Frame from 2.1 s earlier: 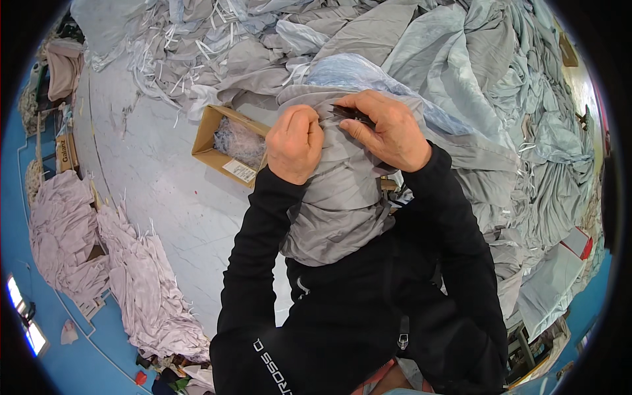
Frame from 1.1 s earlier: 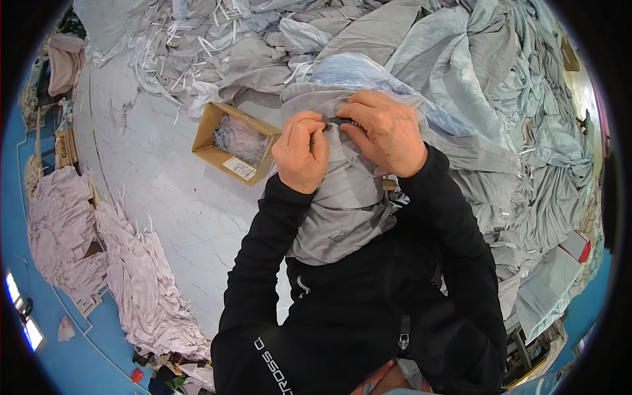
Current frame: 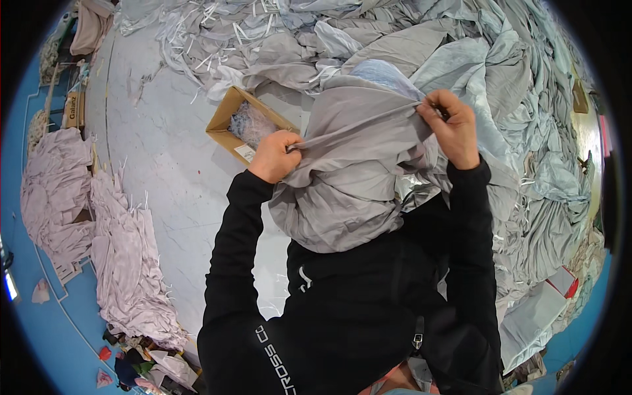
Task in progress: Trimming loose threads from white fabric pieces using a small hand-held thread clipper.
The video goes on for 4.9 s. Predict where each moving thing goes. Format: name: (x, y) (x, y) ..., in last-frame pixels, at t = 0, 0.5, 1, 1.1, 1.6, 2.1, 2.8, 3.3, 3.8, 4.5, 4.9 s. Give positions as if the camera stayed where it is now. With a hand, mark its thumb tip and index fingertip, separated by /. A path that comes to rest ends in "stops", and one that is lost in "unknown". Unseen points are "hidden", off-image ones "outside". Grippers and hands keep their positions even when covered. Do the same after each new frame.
black thread clipper: (438, 110) (478, 106) (452, 99) (425, 106) (434, 91) (470, 91) (461, 106) (401, 160) (381, 155) (377, 165) (372, 166)
grey and pale blue fabric cover: (354, 158) (363, 152) (356, 159) (354, 160) (360, 162) (371, 159) (373, 160) (374, 155) (381, 134) stops
left hand: (303, 149)/(300, 145) (295, 178)/(288, 173) (289, 175)/(288, 174) (289, 171)/(289, 169) (303, 180)/(315, 162) (334, 193)/(343, 170) (329, 180)/(331, 170) (324, 177)/(327, 165) (363, 175)/(364, 160) (343, 157)/(342, 158) (344, 156)/(340, 160)
right hand: (422, 106)/(426, 105) (466, 101)/(466, 105) (443, 93)/(444, 85) (414, 104)/(412, 91) (418, 95)/(418, 97) (454, 89)/(451, 91) (449, 101)/(449, 94) (390, 158)/(387, 151) (373, 156)/(368, 144) (371, 175)/(374, 154) (370, 175)/(373, 158)

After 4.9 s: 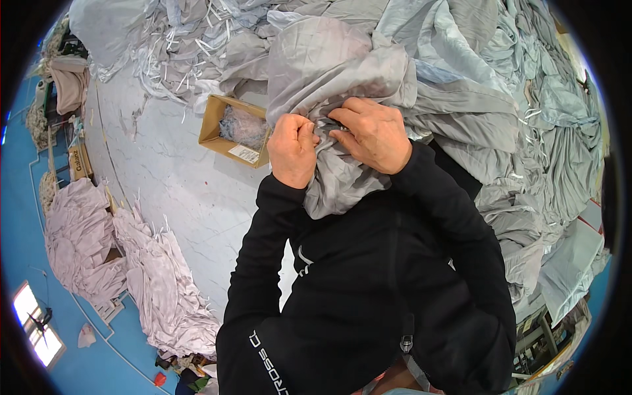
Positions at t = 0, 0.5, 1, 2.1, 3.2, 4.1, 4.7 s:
black thread clipper: (338, 124) (329, 126) (325, 127) (335, 125) (310, 136) (316, 132) (315, 129)
grey and pale blue fabric cover: (339, 94) (338, 94) (339, 94) (333, 100) (332, 102) (329, 102) (320, 104)
left hand: (310, 124)/(307, 128) (311, 124)/(308, 128) (312, 124)/(309, 129) (305, 128)/(300, 128) (293, 134)/(294, 137) (225, 130)/(225, 132) (290, 159)/(287, 158)
right hand: (340, 134)/(336, 115) (342, 134)/(336, 120) (340, 132)/(335, 122) (339, 134)/(336, 114) (328, 142)/(316, 129) (326, 141)/(316, 125) (326, 139)/(317, 119)

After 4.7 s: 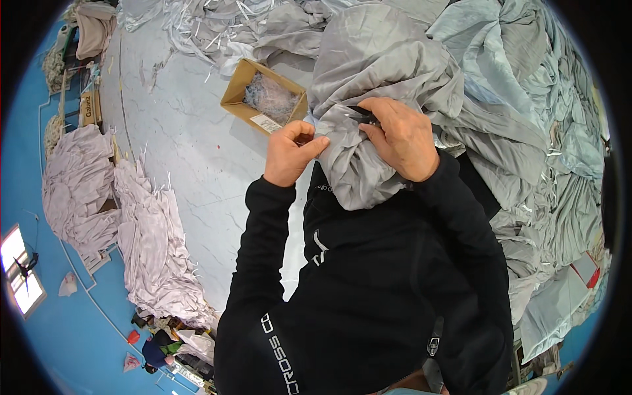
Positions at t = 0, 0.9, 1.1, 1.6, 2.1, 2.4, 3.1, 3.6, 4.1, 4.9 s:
black thread clipper: (361, 115) (358, 131) (371, 126) (384, 106) (382, 127) (368, 133) (365, 131) (376, 130) (387, 112) hidden
grey and pale blue fabric cover: (370, 91) (384, 91) (385, 90) (383, 84) (385, 90) (387, 92) (387, 93) (386, 92) (380, 103) (374, 97)
left hand: (324, 138)/(320, 136) (343, 137)/(344, 135) (348, 132)/(350, 133) (346, 126)/(348, 124) (341, 129)/(341, 125) (344, 127)/(346, 122) (343, 131)/(344, 125) (344, 130)/(346, 126) (340, 133)/(335, 129) (313, 230)/(316, 234)
right hand: (369, 127)/(366, 105) (363, 137)/(366, 128) (366, 131)/(371, 125) (376, 110)/(371, 107) (372, 138)/(370, 111) (373, 141)/(372, 117) (367, 140)/(366, 119) (375, 134)/(371, 117) (377, 119)/(377, 91) (326, 145)/(308, 144)

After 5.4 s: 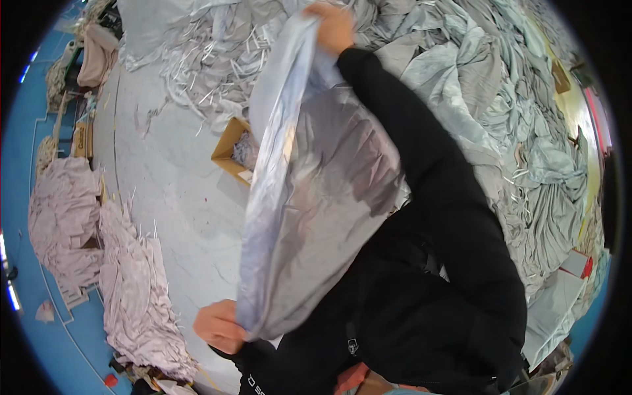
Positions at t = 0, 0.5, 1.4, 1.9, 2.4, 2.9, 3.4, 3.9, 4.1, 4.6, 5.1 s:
black thread clipper: hidden hidden (514, 239) (503, 220) (415, 186) (324, 156) (332, 151) (337, 153) (337, 154) (342, 153) (354, 153)
grey and pale blue fabric cover: (316, 173) (428, 148) (383, 165) (379, 157) (378, 152) (390, 138) (396, 138) (404, 140) (405, 140) (406, 140) (411, 148)
left hand: (242, 314)/(240, 322) (280, 151)/(282, 149) (277, 154)/(279, 154) (274, 155)/(277, 157) (274, 155)/(277, 157) (305, 158)/(294, 155) (319, 150)/(313, 147) (325, 152)/(318, 148) (325, 152)/(319, 149) (323, 153)/(317, 148) (303, 149)/(299, 149)
right hand: (316, 12)/outside (589, 214)/(592, 211) (506, 239)/(510, 239) (497, 209)/(502, 207) (407, 191)/(410, 171) (328, 166)/(327, 145) (337, 161)/(336, 142) (343, 161)/(342, 144) (343, 162)/(342, 146) (345, 163)/(347, 144) (358, 158)/(359, 144)

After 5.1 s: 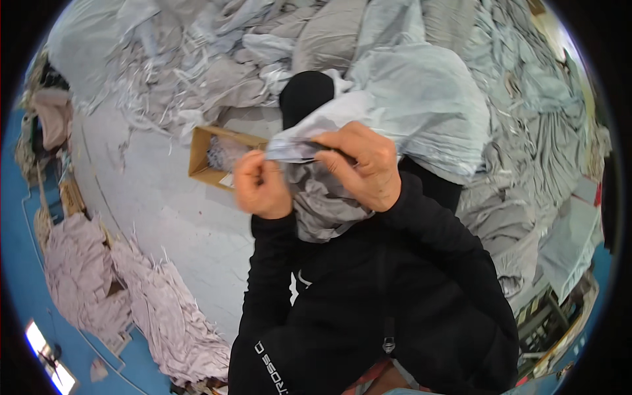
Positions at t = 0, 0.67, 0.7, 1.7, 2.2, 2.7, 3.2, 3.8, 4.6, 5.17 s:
black thread clipper: (326, 149) (438, 155) (439, 156) (422, 160) (454, 174) (350, 138) (368, 118) (385, 108) (350, 133) (335, 133)
grey and pale blue fabric cover: (395, 120) (374, 131) (376, 132) (371, 117) (378, 115) (373, 102) (367, 98) (367, 104) (377, 104) (377, 105)
left hand: (268, 154)/(264, 157) (227, 149)/(224, 153) (226, 148)/(224, 153) (240, 136)/(237, 129) (318, 118)/(326, 113) (320, 133)/(326, 137) (322, 130)/(329, 134) (324, 129)/(317, 123) (320, 127)/(318, 131) (318, 126)/(316, 130)
right hand: (332, 153)/(329, 137) (425, 157)/(436, 139) (426, 158)/(437, 139) (422, 158)/(423, 151) (437, 164)/(441, 163) (346, 144)/(342, 124) (359, 120)/(362, 122) (366, 113)/(366, 119) (354, 141)/(355, 124) (345, 142)/(345, 128)

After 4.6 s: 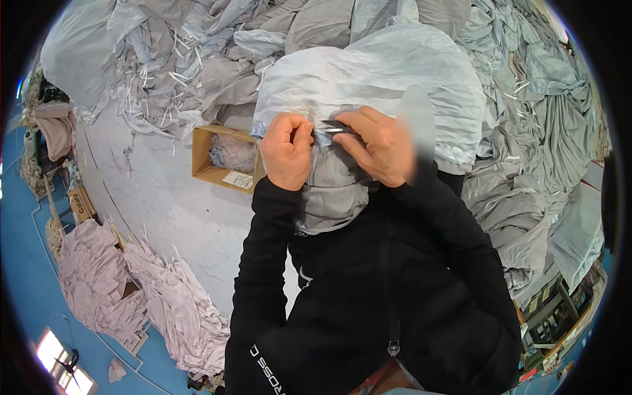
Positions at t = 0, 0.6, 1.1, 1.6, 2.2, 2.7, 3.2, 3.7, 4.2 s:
black thread clipper: (338, 128) (323, 129) (441, 108) (475, 172) (457, 144) (488, 147) (486, 146) (489, 159) (408, 124)
grey and pale blue fabric cover: (365, 96) (365, 97) (365, 105) (378, 108) (386, 104) (374, 98) (362, 99) (370, 94) (372, 96)
left hand: (308, 124)/(306, 128) (306, 124)/(305, 128) (207, 143)/(209, 147) (375, 150)/(380, 144) (232, 113)/(257, 94) (176, 123)/(192, 109) (189, 121)/(201, 116) (372, 122)/(375, 120) (386, 129)/(384, 118)
right hand: (343, 136)/(342, 118) (334, 138)/(332, 124) (432, 111)/(438, 96) (459, 166)/(473, 154) (456, 149)/(463, 130) (484, 141)/(491, 134) (483, 140)/(489, 135) (475, 165)/(486, 149) (401, 130)/(402, 119)

